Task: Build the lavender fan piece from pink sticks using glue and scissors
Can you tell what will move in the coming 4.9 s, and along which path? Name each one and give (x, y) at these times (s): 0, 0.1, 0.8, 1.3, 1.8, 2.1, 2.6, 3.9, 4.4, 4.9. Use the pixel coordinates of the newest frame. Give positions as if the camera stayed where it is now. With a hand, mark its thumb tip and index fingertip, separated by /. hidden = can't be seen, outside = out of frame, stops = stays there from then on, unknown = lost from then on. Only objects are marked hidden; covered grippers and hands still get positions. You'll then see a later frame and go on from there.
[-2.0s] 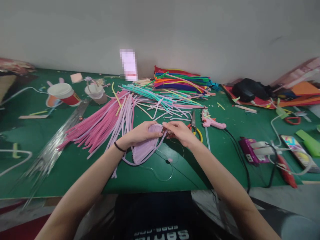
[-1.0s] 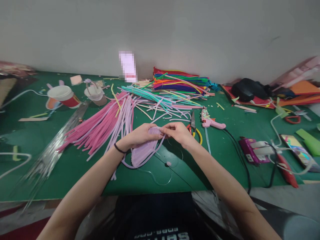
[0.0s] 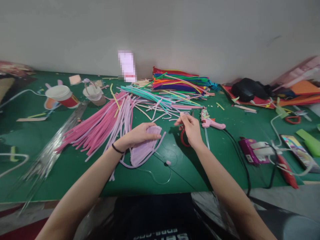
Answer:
lavender pipe-cleaner fan piece on wire frame: (143, 147) (144, 147) (147, 133) (149, 135) (150, 135) (150, 133) (151, 131) (150, 137) (150, 140) (148, 141)
left hand: (163, 137)/(159, 134) (162, 135)/(159, 133) (152, 121)/(150, 116) (157, 130)/(157, 120) (160, 135)/(159, 123) (160, 133)/(160, 120) (160, 130)/(160, 117) (162, 128)/(161, 126) (164, 132)/(163, 129) (163, 133)/(163, 129)
right hand: (180, 114)/(179, 122) (179, 115)/(177, 121) (164, 127)/(167, 128) (160, 140)/(159, 141) (162, 140)/(159, 142) (167, 126)/(161, 137) (160, 136)/(159, 136) (164, 133)/(161, 132) (162, 135)/(163, 134) (171, 125)/(165, 127)

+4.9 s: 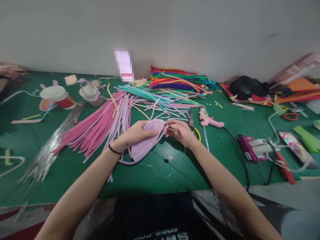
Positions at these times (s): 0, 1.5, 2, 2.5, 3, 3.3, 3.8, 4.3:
lavender pipe-cleaner fan piece on wire frame: (146, 141) (148, 145) (149, 143) (148, 145) (146, 148) stops
left hand: (161, 133)/(161, 128) (162, 132)/(163, 131) (161, 128)/(158, 132) (159, 128)/(156, 131) (159, 129)/(157, 131) (158, 126)/(157, 131) (158, 128)/(156, 131) (158, 130)/(155, 132)
right hand: (169, 125)/(164, 126) (160, 134)/(164, 133) (164, 126)/(164, 128) (164, 127)/(165, 130) (162, 131)/(163, 134) stops

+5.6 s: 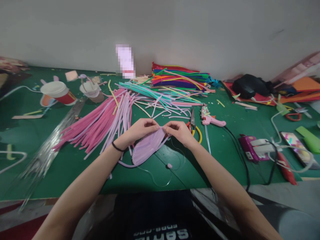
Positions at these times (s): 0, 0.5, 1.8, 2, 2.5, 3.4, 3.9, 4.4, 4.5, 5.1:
lavender pipe-cleaner fan piece on wire frame: (147, 145) (147, 144) (145, 139) (144, 141) (147, 144) stops
left hand: (161, 128)/(158, 131) (161, 129)/(159, 128) (157, 124)/(156, 121) (159, 123)/(157, 125) (159, 123)/(160, 126) (160, 125)/(159, 129) (163, 133)/(161, 129) (162, 136)/(159, 128) stops

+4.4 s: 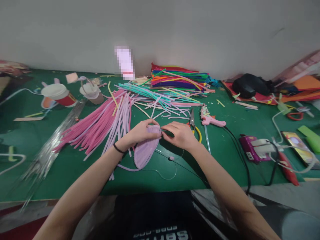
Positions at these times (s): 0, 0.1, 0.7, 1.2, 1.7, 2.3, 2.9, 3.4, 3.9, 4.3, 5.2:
lavender pipe-cleaner fan piece on wire frame: (146, 147) (146, 147) (146, 147) (145, 148) (145, 148) (146, 147) (146, 147) (144, 147) (146, 147) (147, 138) (144, 150)
left hand: (161, 136)/(159, 128) (161, 137)/(159, 128) (161, 137)/(160, 128) (162, 137)/(160, 129) (162, 137)/(161, 129) (161, 131)/(159, 130) (161, 129)/(157, 131) (159, 126)/(156, 129) (157, 140)/(159, 130) (158, 164)/(159, 140) (156, 143)/(162, 134)
right hand: (163, 133)/(160, 130) (162, 133)/(161, 130) (164, 131)/(162, 131) (164, 132)/(161, 132) (162, 126)/(163, 134) (161, 126)/(161, 132) (160, 124)/(159, 130) (160, 125)/(158, 128) (160, 131)/(161, 131) (162, 132)/(162, 129) (161, 128)/(162, 129)

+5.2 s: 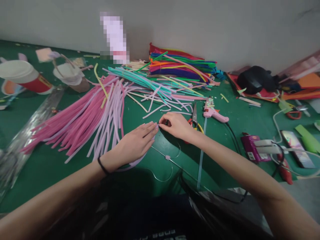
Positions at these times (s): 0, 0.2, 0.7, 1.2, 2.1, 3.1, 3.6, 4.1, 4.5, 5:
pink hot glue gun: (212, 112) (212, 112) (211, 111) (211, 110) (183, 121) (180, 123) stops
right hand: (160, 125)/(161, 126) (160, 125)/(161, 126) (195, 111)/(195, 109) (216, 115)/(215, 110) (179, 129)/(183, 133) (179, 132)/(184, 136) (179, 131)/(183, 136) (180, 131)/(185, 136) (181, 131)/(186, 137) (180, 130)/(184, 135)

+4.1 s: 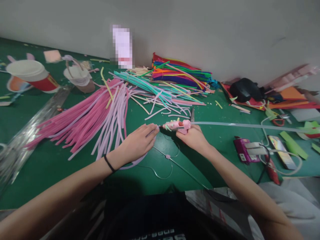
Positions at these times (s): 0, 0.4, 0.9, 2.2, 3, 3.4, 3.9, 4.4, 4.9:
pink hot glue gun: (180, 125) (181, 126) (179, 125) (216, 129) stops
right hand: (179, 132)/(183, 138) (180, 132)/(185, 138) (179, 132)/(182, 137) (168, 128)/(165, 128) (162, 126)/(159, 127) (165, 127)/(159, 127) (164, 130)/(158, 129) (166, 127)/(159, 126) (164, 131)/(158, 129)

